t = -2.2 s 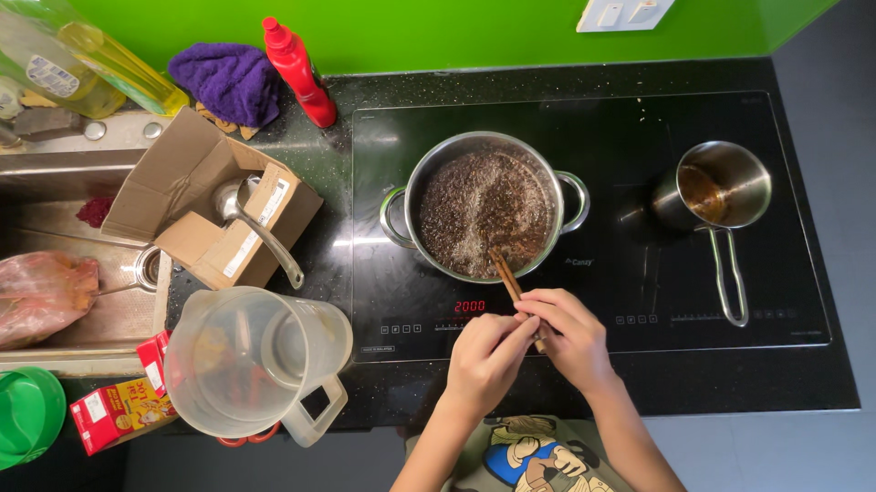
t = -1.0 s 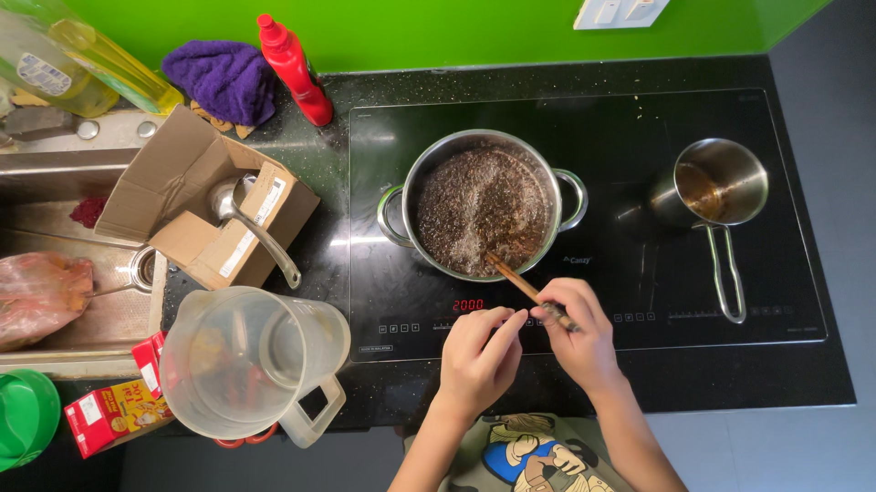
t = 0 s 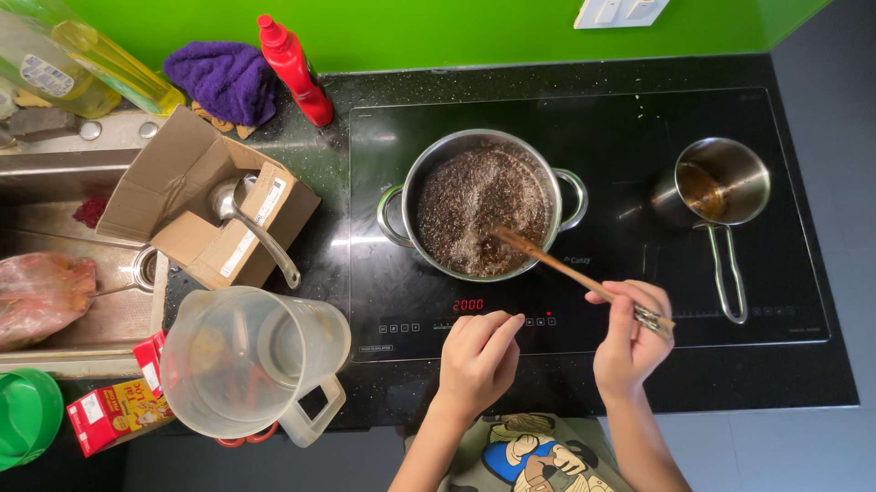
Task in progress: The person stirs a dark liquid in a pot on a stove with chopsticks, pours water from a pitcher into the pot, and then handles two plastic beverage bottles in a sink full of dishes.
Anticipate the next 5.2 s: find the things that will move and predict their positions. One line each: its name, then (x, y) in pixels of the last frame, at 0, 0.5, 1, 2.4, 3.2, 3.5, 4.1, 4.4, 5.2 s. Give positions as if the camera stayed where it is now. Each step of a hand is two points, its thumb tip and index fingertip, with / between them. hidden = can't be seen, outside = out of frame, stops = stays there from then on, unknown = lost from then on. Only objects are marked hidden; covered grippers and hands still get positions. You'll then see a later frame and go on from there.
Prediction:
pair of wooden chopsticks: (582, 279) (578, 274) (571, 278) (584, 270) (590, 256) (578, 231) (513, 215) (488, 240) (559, 267)
right hand: (622, 294)/(609, 285) (607, 290)/(602, 283) (608, 292)/(601, 283) (617, 287)/(600, 276) (603, 272)/(602, 260) (589, 248)/(590, 234) (521, 230)/(518, 213) (494, 257)/(489, 237) (565, 261)/(556, 264)

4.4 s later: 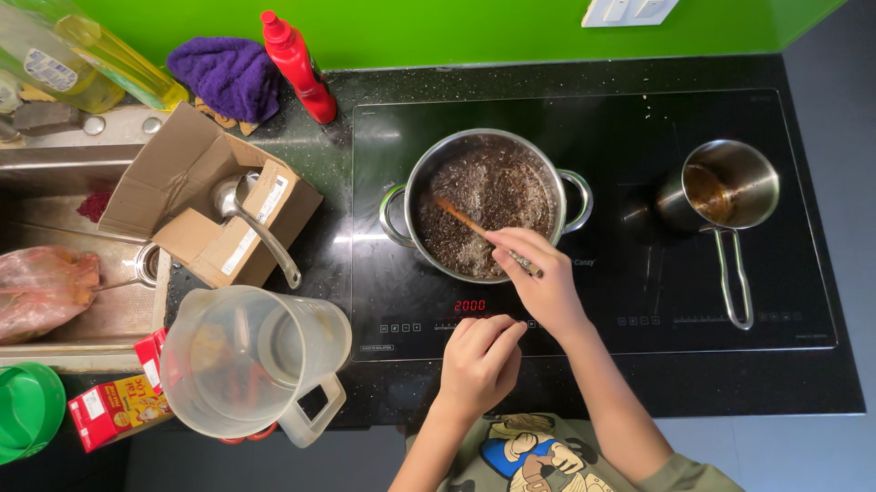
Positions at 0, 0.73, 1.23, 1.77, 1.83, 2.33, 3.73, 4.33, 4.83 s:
pair of wooden chopsticks: (489, 236) (560, 264) (605, 253) (482, 274) (477, 273) (517, 250) (562, 245) (569, 246) (478, 260)
right hand: (494, 253)/(490, 233) (566, 259)/(556, 261) (638, 240)/(613, 246) (498, 303)/(488, 288) (491, 302)/(482, 288) (523, 269)/(516, 261) (566, 252)/(560, 251) (599, 253)/(579, 257) (483, 280)/(477, 267)

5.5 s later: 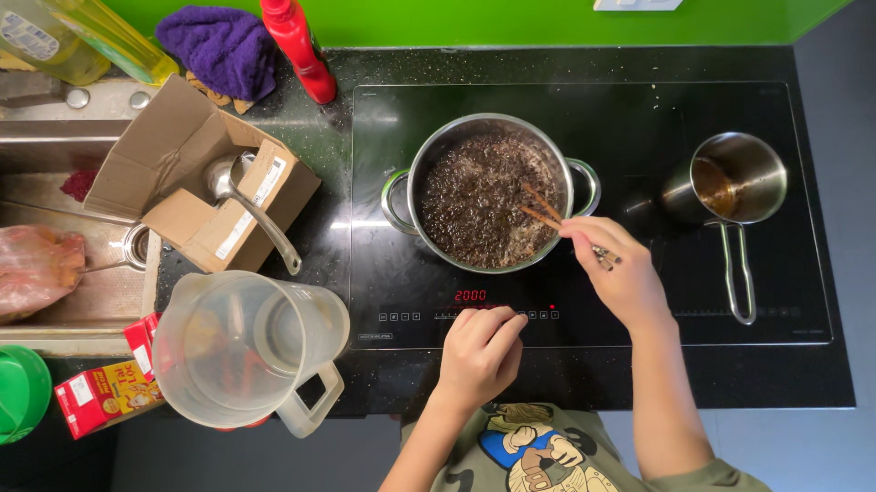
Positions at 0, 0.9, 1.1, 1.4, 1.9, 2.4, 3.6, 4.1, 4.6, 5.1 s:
pair of wooden chopsticks: (569, 231) (588, 250) (577, 261) (523, 280) (520, 283) (594, 269) (565, 211) (536, 259) (566, 228) (533, 263)
left hand: (512, 335)/(522, 317) (520, 338)/(530, 319) (523, 339)/(535, 318) (542, 341)/(542, 305) (517, 341)/(518, 317) (501, 337)/(513, 312) (511, 346)/(525, 329) (509, 346)/(522, 328) (507, 345)/(519, 328) (502, 343)/(514, 324)
right hand: (573, 237)/(565, 231) (606, 256)/(597, 252) (588, 269)/(583, 260) (523, 307)/(525, 286) (515, 302)/(517, 283) (611, 275)/(601, 269) (569, 213)/(562, 206) (546, 258)/(538, 254) (592, 234)/(577, 229) (552, 259)/(534, 261)

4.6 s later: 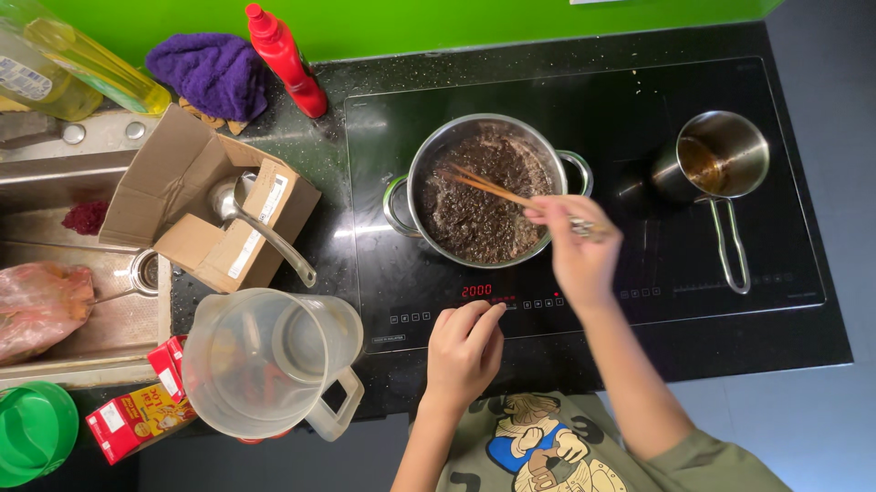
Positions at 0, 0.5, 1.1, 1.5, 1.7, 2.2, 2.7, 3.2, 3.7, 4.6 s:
pair of wooden chopsticks: (527, 202) (503, 242) (567, 240) (473, 236) (503, 233) (577, 238) (587, 226) (566, 220) (505, 232) (551, 242)
right hand: (552, 204)/(538, 202) (519, 234)/(504, 240) (584, 225)/(566, 234) (473, 253)/(473, 238) (497, 243)/(497, 232) (580, 239)/(573, 234) (583, 219)/(590, 217) (560, 219)/(561, 213) (502, 234)/(501, 232) (586, 232)/(559, 239)

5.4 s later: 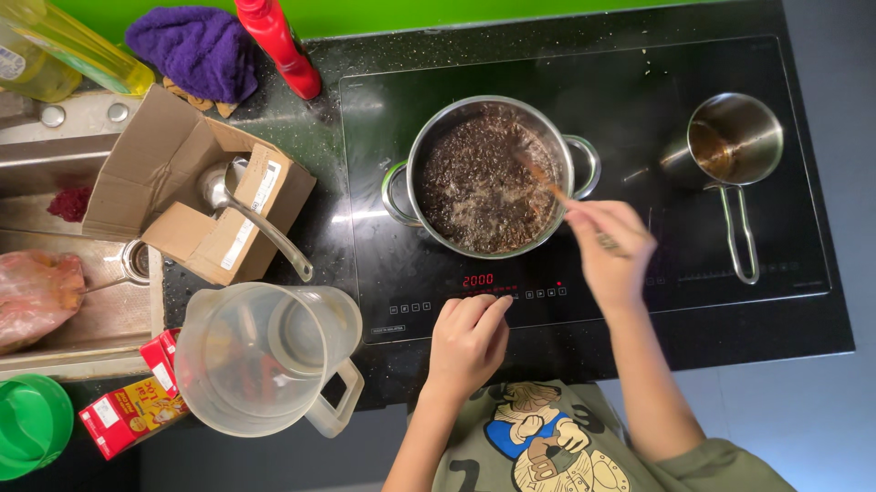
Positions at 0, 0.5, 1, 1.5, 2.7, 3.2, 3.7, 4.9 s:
pair of wooden chopsticks: (575, 209) (578, 218) (549, 239) (540, 246) (550, 236) (539, 247) (556, 243) (582, 250)
right hand: (574, 215)/(571, 205) (586, 219)/(578, 216) (563, 237)/(555, 235) (544, 249)/(538, 239) (555, 231)/(548, 229) (544, 251)/(541, 241) (569, 246)/(557, 245) (608, 243)/(594, 249)

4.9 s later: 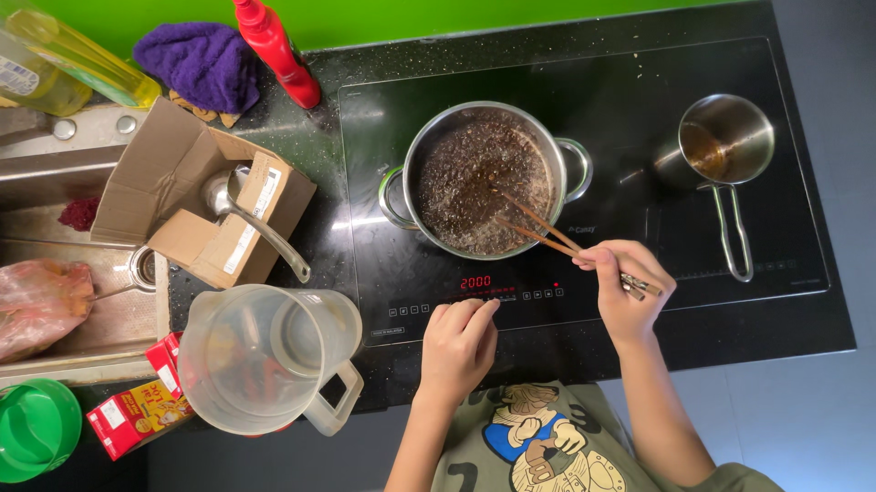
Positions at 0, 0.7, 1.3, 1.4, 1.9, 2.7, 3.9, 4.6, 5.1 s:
pair of wooden chopsticks: (576, 253) (598, 246) (588, 240) (582, 240) (565, 241) (581, 227) (525, 248) (570, 240) (582, 224)
right hand: (601, 246)/(588, 252) (619, 241)/(610, 244) (599, 243)/(600, 239) (596, 246)/(595, 242) (557, 242)/(558, 231) (567, 221)/(563, 218) (531, 249)/(527, 247) (572, 236)/(567, 238) (580, 231)/(581, 222)

